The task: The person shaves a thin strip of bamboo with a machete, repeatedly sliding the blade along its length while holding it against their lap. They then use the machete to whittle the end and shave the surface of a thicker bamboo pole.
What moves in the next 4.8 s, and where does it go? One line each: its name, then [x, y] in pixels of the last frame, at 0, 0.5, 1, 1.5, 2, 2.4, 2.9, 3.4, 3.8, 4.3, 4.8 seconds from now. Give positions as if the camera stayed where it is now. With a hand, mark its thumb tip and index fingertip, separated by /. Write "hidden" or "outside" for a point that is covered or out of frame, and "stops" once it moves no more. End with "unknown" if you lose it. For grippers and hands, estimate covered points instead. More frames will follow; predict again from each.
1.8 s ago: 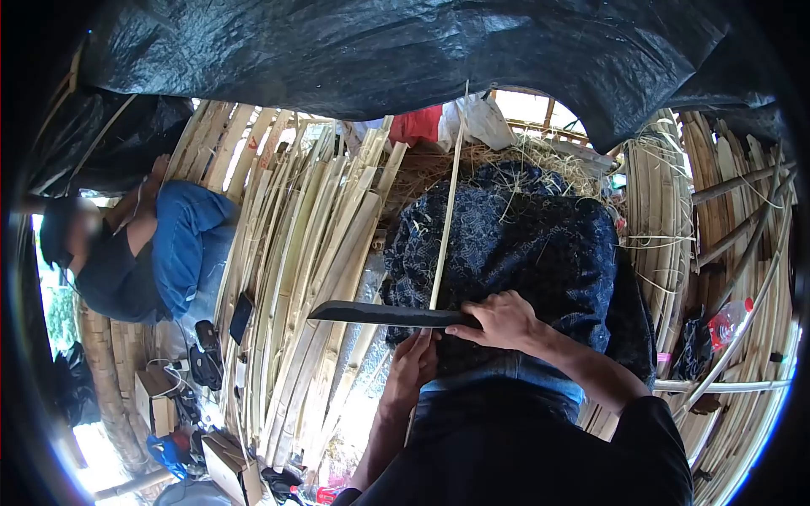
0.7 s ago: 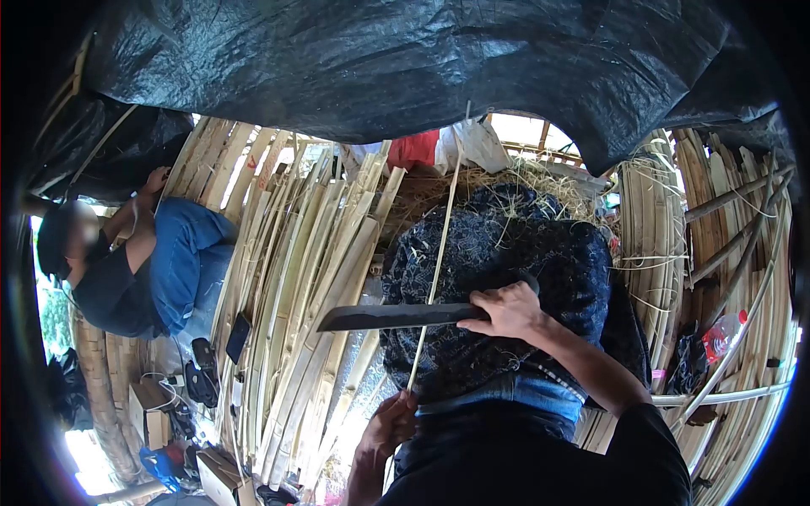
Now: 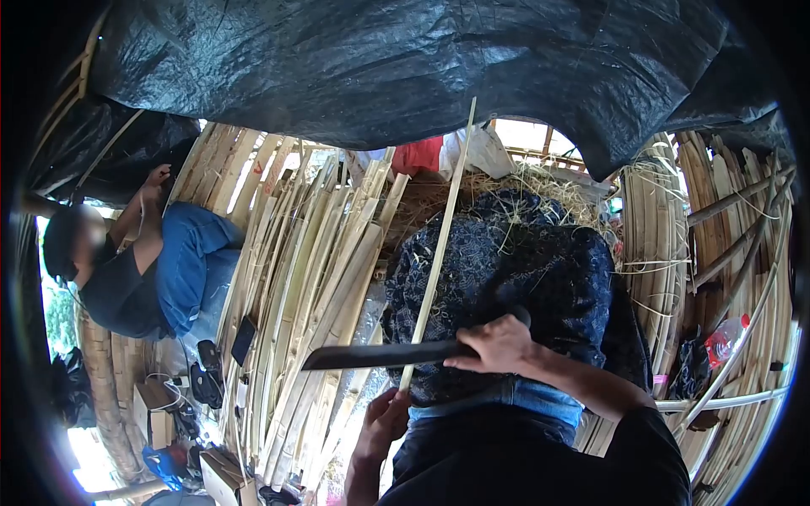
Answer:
machete: [405, 354] [421, 332] [424, 223] [436, 210] [392, 342] [419, 280] [440, 250] [505, 178] [465, 290] [571, 156] [445, 332]
long bamboo strip: [438, 257] [452, 240] [433, 223] [435, 225] [451, 234] [474, 225] [483, 221] [498, 219] [517, 219] [509, 208] [506, 187]
left hand: [403, 393]/[408, 405] [411, 391]/[419, 405] [413, 378]/[423, 386] [421, 371]/[431, 381] [420, 372]/[429, 396] [430, 379]/[438, 404] [436, 380]/[446, 401] [440, 392]/[442, 415] [437, 396]/[442, 417] [435, 388]/[440, 406] [433, 404]/[430, 420]
right hand: [450, 361]/[475, 340] [476, 330]/[501, 306] [481, 277]/[488, 280] [460, 318]/[458, 321] [454, 353]/[484, 331] [476, 315]/[509, 296] [494, 303]/[522, 287] [529, 255]/[551, 254] [522, 292]/[546, 279] [585, 232]/[577, 256] [503, 326]/[524, 302]

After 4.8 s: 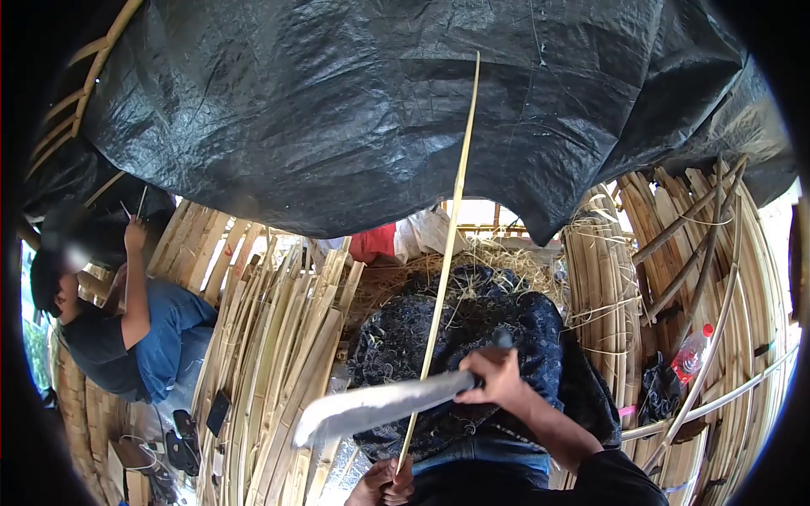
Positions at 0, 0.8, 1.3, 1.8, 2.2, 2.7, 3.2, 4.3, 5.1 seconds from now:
machete: [399, 400] [374, 361] [382, 347] [375, 352] [376, 355] [367, 415] [391, 336] [365, 386] [357, 412]
long bamboo strip: [445, 268] [400, 304] [401, 328] [399, 330] [396, 325] [394, 322] [392, 342] [395, 357] [403, 358]
left hand: [397, 464]/[397, 478] [385, 437]/[399, 462] [390, 436]/[409, 430] [388, 430]/[406, 434] [385, 422]/[403, 437] [397, 422]/[402, 428] [380, 429]/[402, 433] [391, 459]/[399, 423] [395, 447]/[409, 440]
right hand: [450, 390]/[468, 367] [443, 394]/[456, 384] [439, 398]/[444, 402] [434, 403]/[447, 398] [433, 406]/[448, 401] [425, 427]/[441, 406] [440, 395]/[451, 399] [418, 416]/[437, 402] [413, 434]/[429, 421]

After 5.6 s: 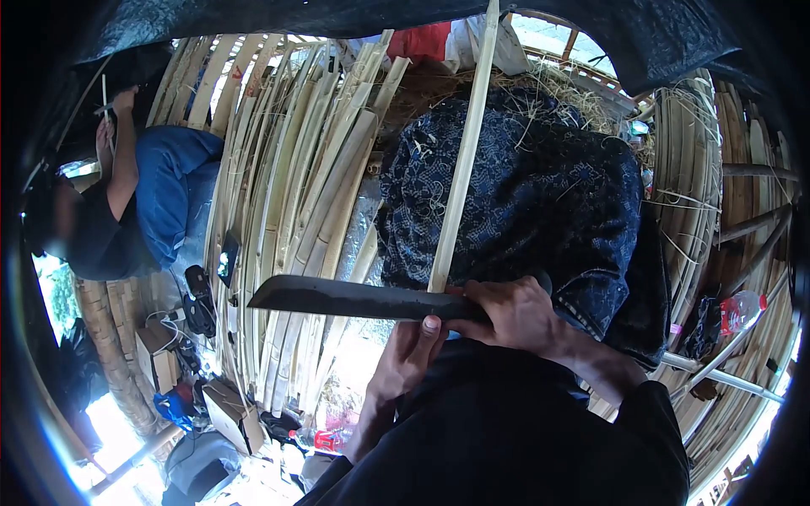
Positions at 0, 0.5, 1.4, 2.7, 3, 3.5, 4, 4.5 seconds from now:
machete: [386, 302] [392, 280] [398, 282] [419, 283] [414, 284] [415, 272] stops
long bamboo strip: [461, 183] [461, 178] [473, 179] [485, 177] [484, 191] [468, 198] stops
left hand: [439, 315]/[447, 301] [435, 295]/[441, 317] [447, 297]/[452, 312] [454, 289]/[459, 321] [458, 293]/[458, 306] [452, 289]/[451, 290] [458, 286]/[466, 281] [467, 291]/[469, 285]
right hand: [451, 326]/[469, 299] [452, 309]/[481, 290] [462, 310]/[484, 292] [479, 310]/[502, 284] [475, 309]/[495, 296] [470, 298]/[492, 280] stops

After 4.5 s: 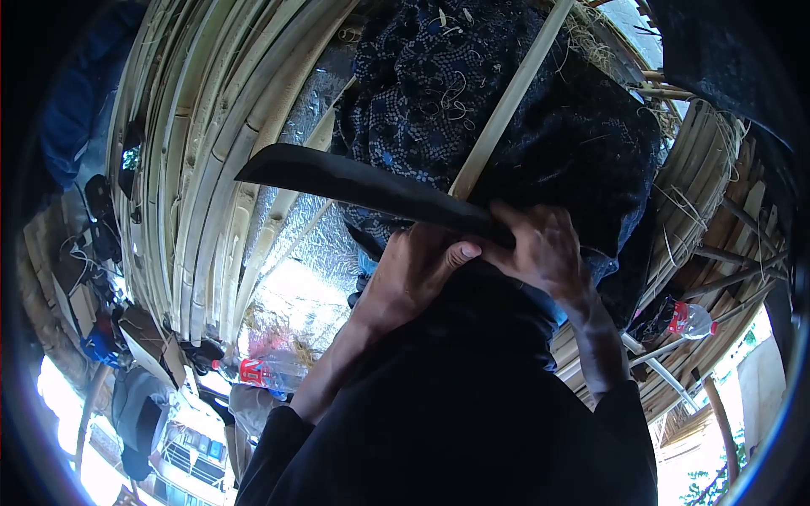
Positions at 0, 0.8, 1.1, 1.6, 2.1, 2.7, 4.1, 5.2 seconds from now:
machete: [390, 192] [767, 196] [660, 80] [686, 50] [586, 22] [388, 133] [694, 69] [416, 217]
long bamboo strip: [500, 116] [511, 83] [491, 131] [585, 171] [589, 84] [557, 46] [539, 83] [617, 68]
left hand: [476, 240]/[468, 225] [440, 218]/[446, 241] [434, 235]/[446, 247] [459, 268]/[455, 237] [472, 203]/[475, 200] [453, 205]/[434, 180] [391, 288]/[382, 282] [459, 276]/[447, 333]
right hand: [467, 240]/[495, 218] [740, 233]/[698, 215] [626, 190]/[617, 192] [613, 112]/[592, 97] [576, 129]/[556, 135] [480, 208]/[506, 182] [678, 131]/[669, 145] [528, 272]/[566, 231]

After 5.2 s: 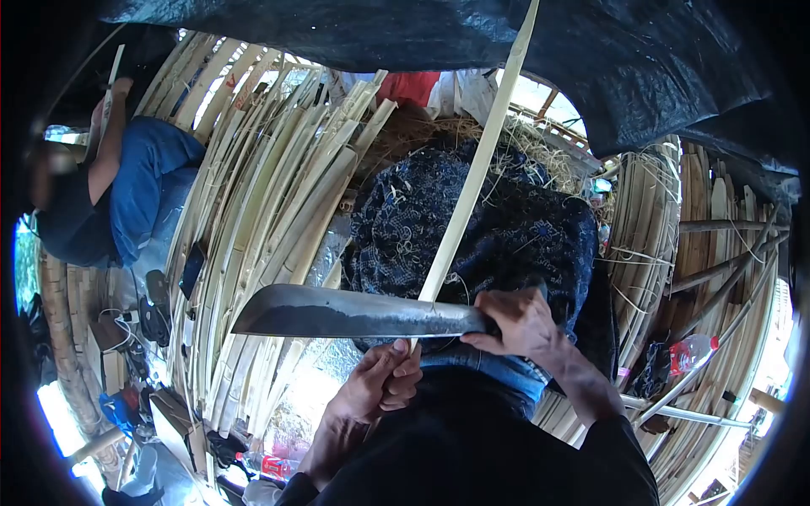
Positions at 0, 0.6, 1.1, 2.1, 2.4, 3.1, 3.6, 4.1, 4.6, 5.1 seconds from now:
machete: [380, 316] [436, 215] [425, 231] [436, 269] [579, 129] [493, 170] [564, 125] [401, 265] [364, 312] [452, 156]
long bamboo strip: [468, 196] [484, 202] [496, 187] [502, 170] [512, 182] [508, 183] [503, 195] [504, 170] [488, 166] [465, 182]
left hand: [396, 339]/[397, 379] [404, 347]/[402, 384] [410, 347]/[412, 382] [404, 352]/[401, 384] [378, 373]/[378, 397] [395, 375]/[407, 363] [382, 379]/[392, 370] [412, 356]/[400, 350] [407, 335]/[422, 358] [388, 350]/[382, 380]
right hand: [459, 344]/[483, 311] [492, 300]/[516, 284] [491, 296]/[512, 277] [505, 291]/[518, 268] [572, 214]/[573, 209] [542, 235]/[555, 217] [576, 205]/[577, 204] [472, 310]/[486, 279] [445, 351]/[460, 323] [493, 253]/[516, 241]

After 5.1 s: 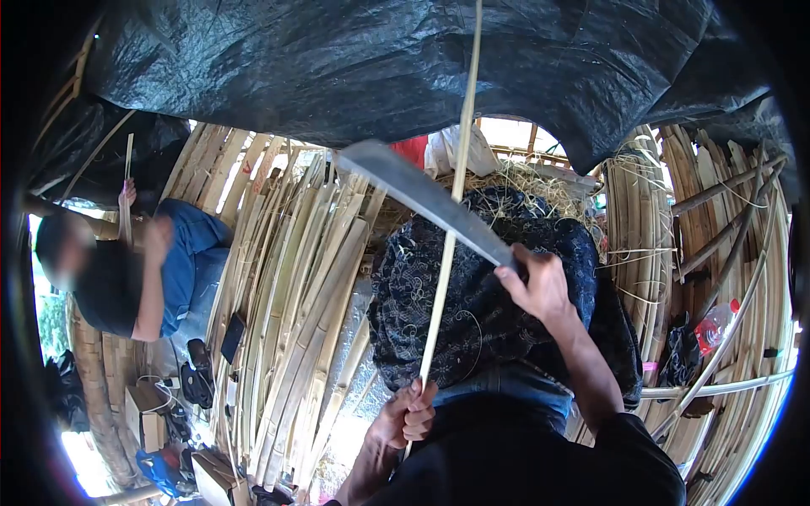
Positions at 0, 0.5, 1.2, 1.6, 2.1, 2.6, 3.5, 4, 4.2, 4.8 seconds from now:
machete: [437, 209] [397, 333] [436, 255] [454, 193] [493, 168] [451, 217] [378, 334] [403, 315] [444, 223] [421, 281]
long bamboo strip: [452, 228] [449, 223] [454, 212] [472, 228] [496, 235] [473, 230] [443, 228] [452, 224] [467, 235] [463, 226]
left hand: [410, 378]/[409, 406] [416, 369]/[413, 394] [422, 352]/[425, 381] [430, 369]/[433, 398] [438, 381]/[438, 408] [432, 372]/[436, 402] [422, 359]/[435, 364] [423, 371]/[432, 386] stops
right hand: [486, 281]/[506, 268] [461, 342]/[478, 309] [492, 304]/[501, 290] [494, 264]/[513, 258] [518, 245]/[530, 250] [499, 267]/[515, 260] [443, 359]/[459, 339] [465, 325]/[484, 303] [486, 278]/[503, 265] [482, 298]/[500, 279]

